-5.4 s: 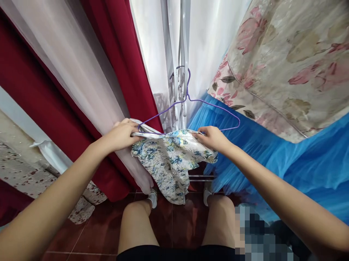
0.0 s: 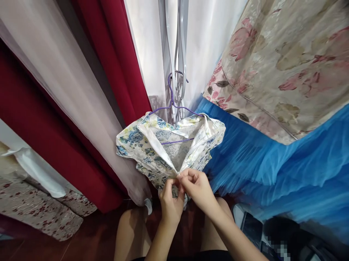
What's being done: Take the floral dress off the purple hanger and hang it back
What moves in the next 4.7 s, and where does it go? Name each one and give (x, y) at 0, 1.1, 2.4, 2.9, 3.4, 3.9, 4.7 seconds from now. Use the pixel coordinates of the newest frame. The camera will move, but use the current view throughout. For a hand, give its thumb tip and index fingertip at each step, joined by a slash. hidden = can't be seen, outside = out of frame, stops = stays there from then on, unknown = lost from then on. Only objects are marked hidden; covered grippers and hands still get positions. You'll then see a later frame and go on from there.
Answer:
white and blue floral dress: (170, 156) (172, 162) (178, 163) (190, 162) (189, 200) (205, 185) (177, 161)
left hand: (180, 184)/(180, 185) (170, 127)/(171, 118) (130, 149)/(132, 149) (159, 160)/(160, 162) (198, 168)/(199, 170) (191, 192)/(183, 204) (147, 167)/(142, 176)
right hand: (179, 175)/(180, 181) (181, 130)/(181, 137) (186, 158)/(187, 163) (202, 161)/(204, 167) (185, 187)/(182, 183) (219, 157)/(219, 162) (194, 115)/(193, 118)

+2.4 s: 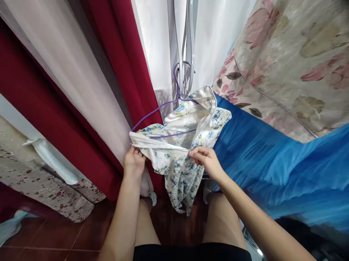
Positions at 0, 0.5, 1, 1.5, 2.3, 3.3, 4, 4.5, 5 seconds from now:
white and blue floral dress: (183, 158) (194, 158) (192, 194) (209, 181) (182, 156) (186, 157) (146, 217) (170, 217) (186, 164)
purple wire hanger: (178, 112) (178, 112) (178, 112) (178, 112) (178, 112) (179, 101) (92, 203) (165, 197) (209, 106)
left hand: (135, 143)/(137, 143) (163, 154)/(164, 157) (203, 163)/(204, 166) (194, 187)/(186, 198) (152, 161)/(146, 169) (144, 114)/(145, 116) (111, 135)/(128, 157) (212, 147)/(200, 138) (138, 156)/(163, 150)
right hand: (190, 153)/(192, 158) (207, 157)/(208, 163) (189, 182)/(186, 178) (226, 153)/(226, 159) (201, 109)/(199, 113) (238, 103)/(232, 109) (196, 197)/(177, 166) (191, 171)/(189, 142) (249, 131)/(252, 116)

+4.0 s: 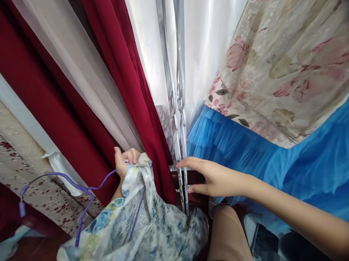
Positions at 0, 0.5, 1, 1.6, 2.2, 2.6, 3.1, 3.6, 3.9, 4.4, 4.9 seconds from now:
white and blue floral dress: (147, 221) (168, 220) (184, 171) (181, 170) (174, 176) (190, 164) (188, 157) (185, 148) (184, 155) (185, 155) (189, 175)
purple wire hanger: (101, 207) (163, 199) (202, 120) (186, 124) (187, 115) stops
left hand: (119, 146)/(133, 166) (202, 154)/(193, 147) (141, 164)/(163, 159) (166, 190)/(164, 186) (160, 198)/(157, 194) (186, 195)/(184, 191) (203, 201)/(208, 206) (186, 175)/(189, 175) (175, 175)/(179, 174) (183, 139)/(185, 140) (188, 134)/(187, 137)
right hand: (191, 200)/(173, 172) (189, 178)/(185, 151) (238, 140)/(239, 126) (225, 150)/(228, 129) (189, 177)/(190, 189) (185, 190)/(187, 200) (191, 131)/(191, 138) (195, 134)/(194, 139) (197, 138)/(196, 142) (186, 140)/(191, 146) (194, 146)/(191, 148)

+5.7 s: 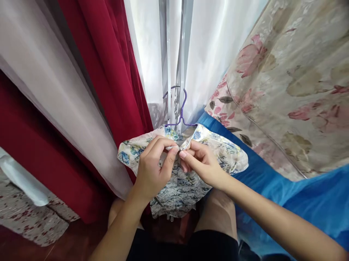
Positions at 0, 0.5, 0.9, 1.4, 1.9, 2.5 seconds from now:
white and blue floral dress: (179, 178) (177, 200) (171, 183) (204, 204) outside (174, 208)
left hand: (177, 150)/(179, 152) (175, 143)/(176, 145) (102, 145)/(103, 151) (179, 208)/(183, 206) (185, 234)/(194, 221) (136, 191)/(135, 185)
right hand: (181, 153)/(184, 160) (181, 160)/(185, 165) (172, 194)/(176, 199) (206, 204)/(208, 199) (199, 250)/(191, 232) (217, 177)/(207, 167)

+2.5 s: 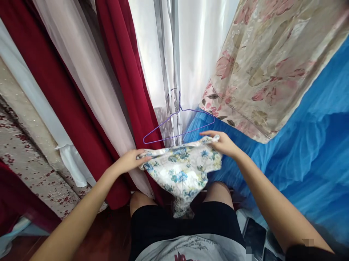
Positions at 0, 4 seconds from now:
white and blue floral dress: (181, 173) (167, 164)
left hand: (152, 162)/(151, 162) (143, 181)/(156, 169)
right hand: (210, 147)/(202, 142) (181, 174)/(181, 178)

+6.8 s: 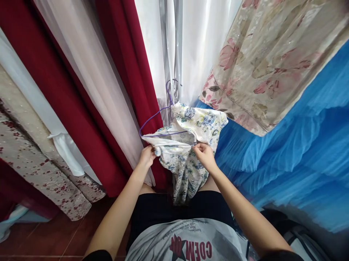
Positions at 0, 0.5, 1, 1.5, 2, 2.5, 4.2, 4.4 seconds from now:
white and blue floral dress: (187, 151) (185, 178) (202, 182) (178, 155) (174, 149) (172, 153) (179, 154) (174, 150)
purple wire hanger: (171, 116) (171, 116) (171, 116) (171, 116) (171, 116) (170, 112) (191, 110) (183, 103)
left hand: (157, 144)/(155, 145) (191, 152)/(192, 154) (191, 187)/(187, 187) (148, 143)/(145, 151) (133, 127)/(136, 126) (136, 114)/(135, 119) unknown
right hand: (194, 148)/(195, 152) (191, 184)/(187, 170) (208, 156)/(207, 159) (185, 113)/(187, 115) (189, 114)/(187, 114) (204, 121)/(212, 127) (217, 132)/(219, 116) (214, 126)/(213, 107)

